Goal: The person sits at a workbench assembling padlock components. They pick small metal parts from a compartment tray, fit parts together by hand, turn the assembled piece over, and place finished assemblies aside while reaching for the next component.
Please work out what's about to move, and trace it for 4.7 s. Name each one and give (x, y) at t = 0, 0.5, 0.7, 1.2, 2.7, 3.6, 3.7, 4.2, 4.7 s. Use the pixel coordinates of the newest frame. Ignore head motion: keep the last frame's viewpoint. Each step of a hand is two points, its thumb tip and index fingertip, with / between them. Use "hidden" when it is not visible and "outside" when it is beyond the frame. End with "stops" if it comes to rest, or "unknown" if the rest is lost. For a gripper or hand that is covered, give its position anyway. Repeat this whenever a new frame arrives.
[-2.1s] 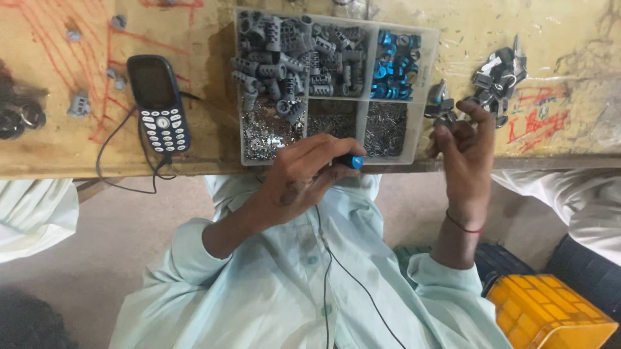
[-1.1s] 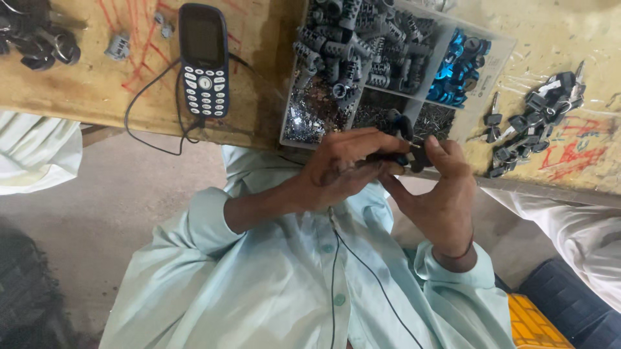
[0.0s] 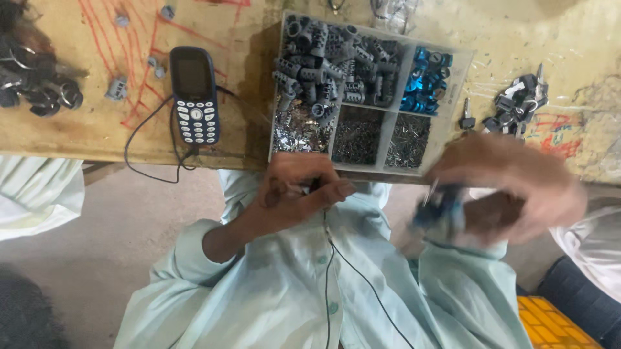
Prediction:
left hand: (353, 189)/(341, 191) (312, 166)/(321, 142) (322, 162)/(319, 157) (345, 166)/(349, 156) (391, 173)/(392, 165) (393, 189)/(391, 186) (394, 193)/(393, 188) (409, 194)/(407, 186) (416, 196)/(414, 187)
right hand: (434, 225)/(429, 151) (491, 126)/(490, 124) (412, 154)/(413, 147) (390, 156)/(393, 148) (397, 169)/(405, 161) (421, 171)/(428, 163) (431, 172)/(436, 167) (446, 173)/(452, 169) (432, 199)/(438, 193)

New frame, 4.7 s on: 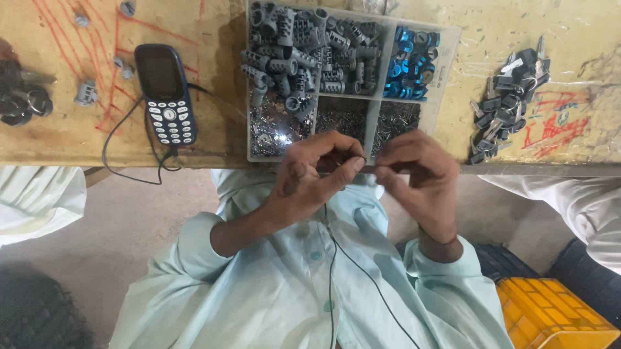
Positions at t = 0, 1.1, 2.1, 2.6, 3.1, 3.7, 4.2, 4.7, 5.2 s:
grey lock cylinder: hidden hidden (362, 164) (374, 168) (361, 167) (350, 170) (338, 169) (352, 172) (367, 173)
blue metal cap: hidden hidden hidden hidden hidden hidden hidden (419, 98) (377, 171)
left hand: (360, 164)/(360, 154) (338, 170)/(342, 168) (352, 173)/(343, 172) (367, 176)/(369, 155) (344, 172)/(345, 159) (340, 174)/(336, 168) (334, 177)/(335, 170) (344, 188)/(342, 185) (355, 187)/(353, 186)
right hand: (382, 168)/(388, 160) (364, 80)/(369, 65) (379, 162)/(367, 156) (364, 171)/(379, 155) (367, 165)/(372, 156) (361, 167)/(366, 160) (393, 84)/(403, 76) (425, 104)/(430, 87) (395, 168)/(390, 153)

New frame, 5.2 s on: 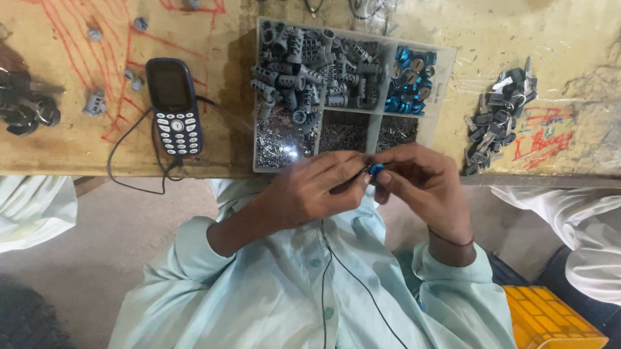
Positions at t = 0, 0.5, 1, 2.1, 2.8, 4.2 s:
grey lock cylinder: (367, 172) (347, 182) (346, 183) hidden (344, 168) (468, 81)
blue metal cap: (376, 171) (353, 183) (353, 186) hidden (352, 167) (470, 91)
pair of black keys on ring: hidden hidden hidden (369, 193) (364, 163) (469, 110)
left hand: (355, 185)/(353, 184) (352, 198)/(350, 191) (367, 189)/(374, 173) (338, 205)/(348, 194) (347, 180)/(346, 163) (289, 166)/(289, 160)
right hand: (393, 168)/(388, 154) (374, 182)/(381, 161) (429, 149)/(427, 140) (377, 213)/(350, 176) (356, 186)/(372, 178) (344, 158)/(353, 150)

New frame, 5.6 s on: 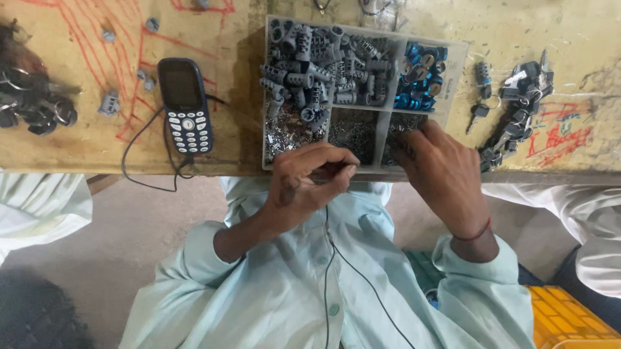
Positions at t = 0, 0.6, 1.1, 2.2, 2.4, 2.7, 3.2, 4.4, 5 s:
left hand: (349, 170)/(352, 162) (376, 175)/(380, 170) (369, 179)/(373, 173) (314, 171)/(318, 167) (316, 175)/(318, 170) (317, 172)/(317, 168) (321, 166)/(323, 162) (352, 165)/(353, 162) (373, 167)/(372, 167)
right hand: (397, 152)/(402, 141) (384, 189)/(391, 183) (383, 187)/(389, 178) (346, 170)/(345, 159) (352, 171)/(350, 166) (350, 167)/(352, 152) (365, 151)/(357, 141) (391, 61)/(404, 60) (387, 162)/(388, 141)

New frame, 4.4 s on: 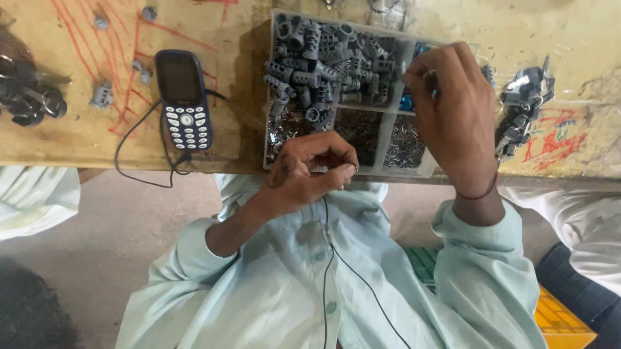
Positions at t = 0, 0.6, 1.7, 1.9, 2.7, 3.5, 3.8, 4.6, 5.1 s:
grey lock cylinder: (487, 74) (487, 74) (487, 74) (487, 74) (487, 74) (428, 128) (396, 145) (363, 150) (376, 142)
blue metal cap: (485, 88) (485, 88) (485, 88) (485, 88) (485, 88) (427, 125) (397, 145) (370, 150) (382, 143)
pair of black keys on ring: (483, 108) (483, 108) (483, 108) (483, 108) (483, 108) (439, 158) (414, 163) (387, 170) (397, 162)
grey lock cylinder: hidden (395, 161) (381, 168) hidden hidden (383, 175) (385, 182) (366, 195) (361, 193)
blue metal cap: hidden hidden hidden hidden (393, 167) (395, 177) (394, 184) (376, 196) (371, 193)
left hand: (351, 172)/(351, 168) (372, 175)/(371, 174) (384, 175)/(385, 160) (379, 185)/(384, 176) (374, 199)/(395, 182) (385, 183)/(397, 164) (387, 190)/(393, 169) (366, 201)/(373, 184) (364, 204)/(367, 185)
right hand: (394, 68)/(407, 68) (385, 168)/(387, 148) (401, 153)/(400, 141) (449, 83)/(457, 76) (387, 185)/(399, 159) (451, 158)/(481, 156) (417, 165)/(453, 176) (365, 206)/(412, 188) (391, 205)/(414, 176)

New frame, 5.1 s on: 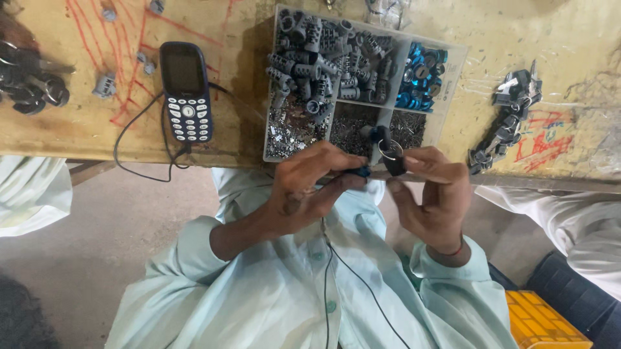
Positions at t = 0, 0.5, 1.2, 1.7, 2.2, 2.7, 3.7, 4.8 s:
grey lock cylinder: (370, 133) (375, 131) (412, 104) hidden hidden hidden hidden hidden
blue metal cap: (376, 134) (380, 135) (414, 104) hidden hidden hidden hidden hidden
pair of black keys on ring: (391, 153) (400, 151) (445, 138) hidden hidden hidden hidden hidden
grey lock cylinder: (355, 171) (356, 170) (351, 146) (348, 133) (355, 129) (355, 144) hidden (454, 88)
blue metal cap: (365, 171) (365, 169) (359, 146) (358, 132) (363, 130) (363, 144) hidden (454, 97)
pair of black keys on ring: hidden hidden hidden hidden hidden (499, 117) (374, 168) (452, 117)
left hand: (358, 183)/(361, 161) (361, 178)/(362, 160) (358, 152)/(356, 134) (356, 141)/(355, 122) (359, 139)/(364, 118) (362, 153)/(364, 134) (367, 177)/(374, 155) (297, 149)/(294, 143)
right hand: (385, 186)/(408, 154) (416, 166)/(428, 151) (463, 154)/(453, 134) outside (531, 116)/(538, 108) (487, 120)/(494, 111) (383, 176)/(376, 135) (355, 141)/(357, 130)

